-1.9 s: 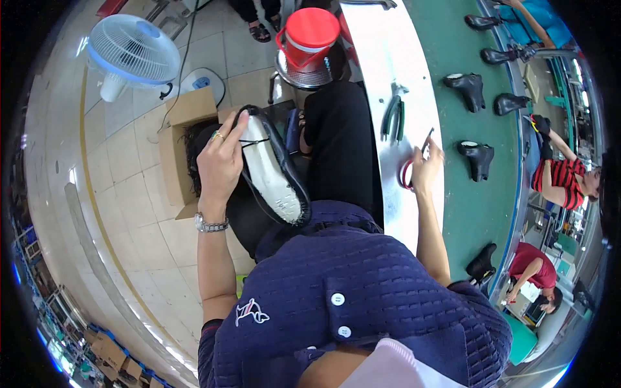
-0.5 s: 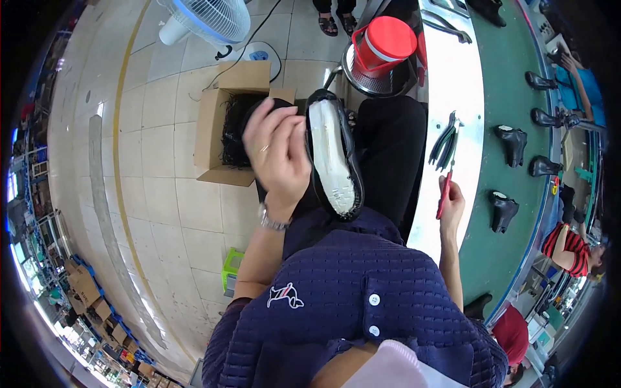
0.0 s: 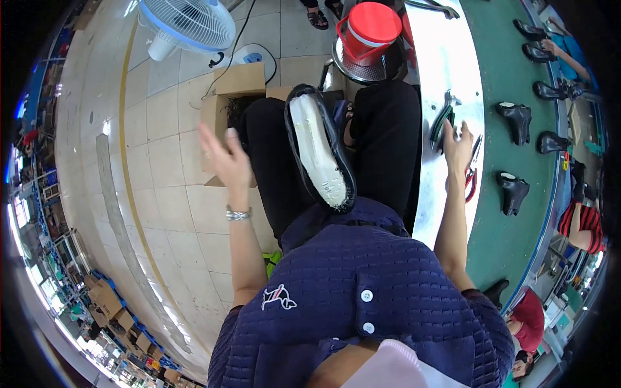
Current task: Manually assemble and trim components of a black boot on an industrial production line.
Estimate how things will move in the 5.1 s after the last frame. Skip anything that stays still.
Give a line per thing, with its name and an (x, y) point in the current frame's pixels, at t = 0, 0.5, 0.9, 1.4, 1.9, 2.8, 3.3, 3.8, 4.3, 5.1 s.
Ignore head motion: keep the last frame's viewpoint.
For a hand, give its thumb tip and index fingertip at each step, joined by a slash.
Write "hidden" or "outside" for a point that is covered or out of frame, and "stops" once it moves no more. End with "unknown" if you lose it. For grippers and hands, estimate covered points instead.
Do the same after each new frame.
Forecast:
black boot with white insole: (320, 150) (361, 99) (364, 83) (358, 92) (358, 91) (353, 84) (347, 87) (349, 83) (343, 82) (333, 91)
green-handled lasting pliers: (443, 118) (445, 126) (425, 107) (397, 103) (408, 81) (398, 51) (374, 61) (369, 61) (352, 60) (354, 68)
left hand: (236, 134)/(214, 121) (376, 94)/(373, 73) (364, 52)/(351, 52) (363, 113)/(356, 65) (361, 114)/(359, 78) (363, 104)/(360, 72) (363, 100)/(356, 75) (334, 103)/(334, 72) (335, 103)/(333, 75) (318, 113)/(307, 67)
right hand: (446, 124)/(464, 124) (445, 119)/(444, 112) (427, 115)/(421, 86) (394, 115)/(390, 83) (412, 104)/(403, 66) (393, 77)/(392, 40) (382, 88)/(374, 48) (372, 85)/(368, 36) (360, 94)/(346, 48) (365, 89)/(355, 53)

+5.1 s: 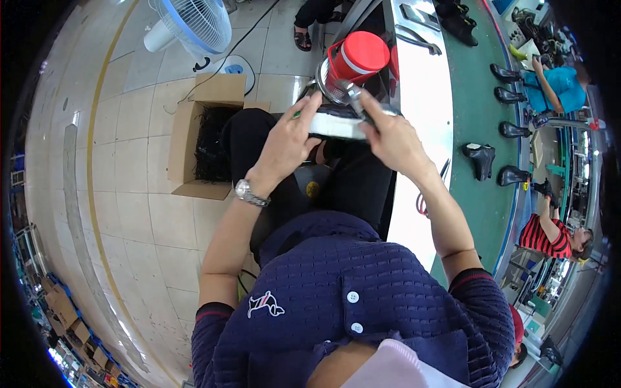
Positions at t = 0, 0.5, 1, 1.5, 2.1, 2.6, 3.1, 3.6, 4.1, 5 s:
black boot with white insole: (338, 124) (293, 149) (312, 157) (315, 157) (309, 157) (307, 159) (308, 160) (312, 155) stops
green-handled lasting pliers: (358, 105) (342, 162) (322, 172) (332, 177) (322, 96) (312, 118) (322, 147) (330, 184) (308, 174) (314, 200)
left hand: (318, 142)/(319, 97) (275, 151)/(268, 147) (296, 181)/(291, 175) (298, 139)/(301, 123) (307, 138)/(302, 117) (310, 154)/(300, 121) (298, 159)/(295, 128) (296, 164)/(295, 144) (318, 197)/(296, 143) (317, 212)/(293, 146)
right hand: (366, 126)/(364, 93) (347, 185)/(337, 148) (342, 189)/(310, 161) (342, 193)/(313, 162) (330, 125)/(298, 94) (327, 138)/(299, 108) (340, 163)/(307, 136) (351, 185)/(304, 176) (326, 187)/(286, 161) (336, 209)/(290, 205)

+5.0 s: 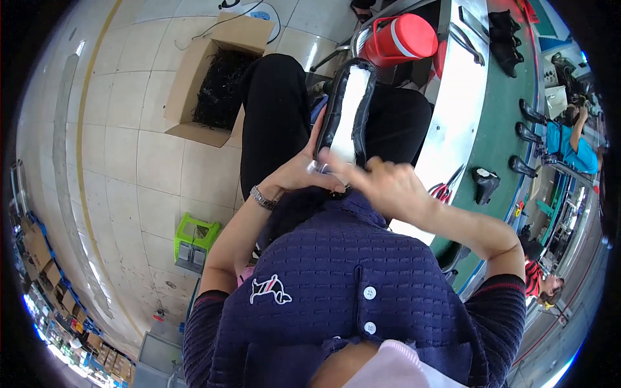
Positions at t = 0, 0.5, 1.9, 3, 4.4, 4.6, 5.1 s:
black boot with white insole: (345, 124) (337, 126) (320, 158) (370, 96) (501, 153) stops
black boot with white insole: (506, 58) (506, 58) (506, 58) (506, 58) (509, 65) (512, 86) (479, 143)
green-handled lasting pliers: (338, 173) (331, 176) (392, 200) (444, 159) stops
left hand: (339, 187)/(323, 109) (334, 194)/(318, 114) (331, 191)/(336, 122) (411, 126)/(402, 83) (286, 78)/(267, 53) (292, 58)/(271, 36) (431, 169)/(472, 109)
right hand: (361, 188)/(319, 174) (366, 177)/(326, 153) (378, 187)/(374, 209) (435, 165)/(456, 129) (504, 62)/(504, 64) (527, 93)/(527, 93) (523, 117)/(509, 111)

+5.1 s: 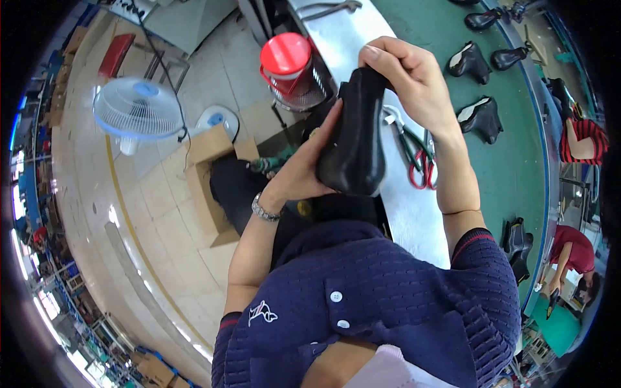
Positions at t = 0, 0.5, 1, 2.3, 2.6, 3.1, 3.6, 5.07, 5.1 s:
black boot with white insole: (355, 136) (246, 185) (239, 211) (227, 205) (235, 203) (241, 203) (248, 200) stops
red-handled scissors: (423, 163) (423, 163) (423, 163) (423, 163) (423, 163) (423, 163) (423, 163) (412, 156) (417, 155)
green-handled lasting pliers: (405, 136) (399, 130) (373, 153) (283, 181) (275, 174) (276, 163) (231, 137) (374, 114) (374, 114)
black tie string: hidden hidden (242, 184) (249, 179) (251, 177) (251, 176) (253, 172) (245, 177) (246, 176)
left hand: (353, 190)/(337, 102) (276, 224)/(248, 189) (251, 192)/(253, 182) (232, 167)/(230, 156) (234, 169)/(232, 157) (234, 168)/(234, 158) (239, 169)/(238, 157) (229, 172)/(227, 157) (230, 171)/(227, 155)
right hand: (369, 52)/(360, 62) (396, 140)/(406, 120) (364, 138)/(360, 130) (293, 193)/(278, 162) (287, 193)/(268, 158) (277, 173)/(267, 143) (253, 156)/(222, 123) (411, 133)/(424, 119) (418, 141)/(431, 128)

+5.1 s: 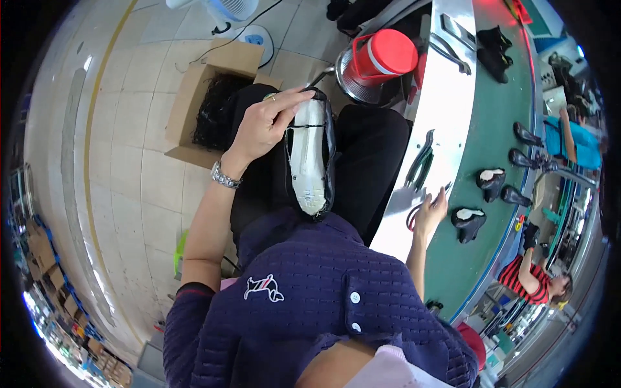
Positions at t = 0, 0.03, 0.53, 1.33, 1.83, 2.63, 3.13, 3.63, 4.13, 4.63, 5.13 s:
black boot with white insole: (310, 155) (311, 155) (312, 155) (315, 156) (310, 154) (369, 119) (358, 114) (362, 113) (363, 110) (362, 110) (365, 104)
red-handled scissors: (424, 210) (426, 211) (424, 205) (354, 190) (428, 218) stops
green-handled lasting pliers: (422, 160) (422, 160) (422, 160) (422, 160) (422, 160) (433, 162) (411, 141) (421, 128) (414, 117) (405, 110) (393, 106)
black tie string: (308, 126) (309, 126) (310, 124) (309, 129) (188, 86) hidden hidden hidden hidden hidden hidden
left hand: (294, 108)/(307, 94) (295, 108)/(308, 91) (309, 136)/(292, 94) (305, 124)/(309, 117) (189, 94)/(181, 82) (386, 110)/(383, 100) (368, 137)/(376, 98) (365, 128)/(376, 105) (366, 126)/(376, 102) (368, 125)/(374, 105) (367, 117)/(370, 96)
right hand: (428, 191)/(444, 188) (428, 200)/(442, 198) (425, 220)/(413, 207) (351, 197)/(351, 218) (426, 220)/(431, 221) (433, 160)/(429, 153) (406, 144)/(402, 116) (417, 141)/(419, 110) (410, 123)/(416, 99) (403, 123)/(412, 93) (397, 128)/(404, 94)

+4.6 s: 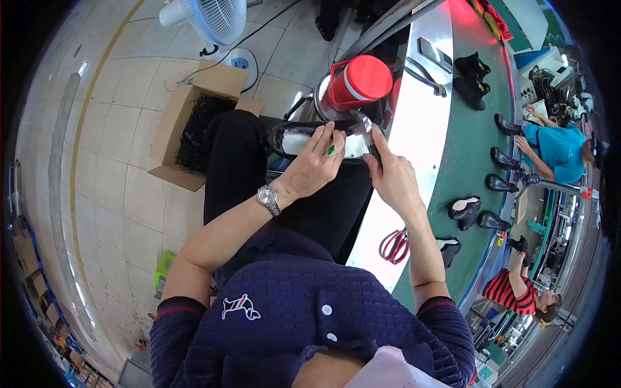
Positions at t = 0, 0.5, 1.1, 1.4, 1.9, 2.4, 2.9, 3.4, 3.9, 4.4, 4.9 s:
black boot with white insole: (325, 143) (327, 138) (328, 138) (327, 136) (326, 138) (282, 176) (262, 179) (276, 177) (273, 180) stops
green-handled lasting pliers: (370, 141) (358, 137) (343, 140) (337, 137) (336, 125) (345, 186) (282, 190) (285, 197) (279, 173) (281, 136) (276, 156)
left hand: (334, 156)/(341, 136) (332, 149)/(335, 127) (316, 153)/(323, 128) (316, 153)/(321, 131) (297, 152)/(307, 120) (286, 197)/(259, 144) (248, 179)/(246, 188) (262, 183)/(269, 166) (282, 163)/(280, 137) (279, 161)/(278, 133) (279, 181)/(279, 141)
right hand: (369, 153)/(379, 123) (363, 158)/(370, 124) (349, 158)/(355, 118) (344, 158)/(350, 118) (331, 155)/(343, 115) (344, 195)/(348, 165) (302, 212)/(290, 174) (308, 212)/(279, 182) (308, 192)/(278, 147) (304, 146)/(281, 112) (301, 172)/(280, 141)

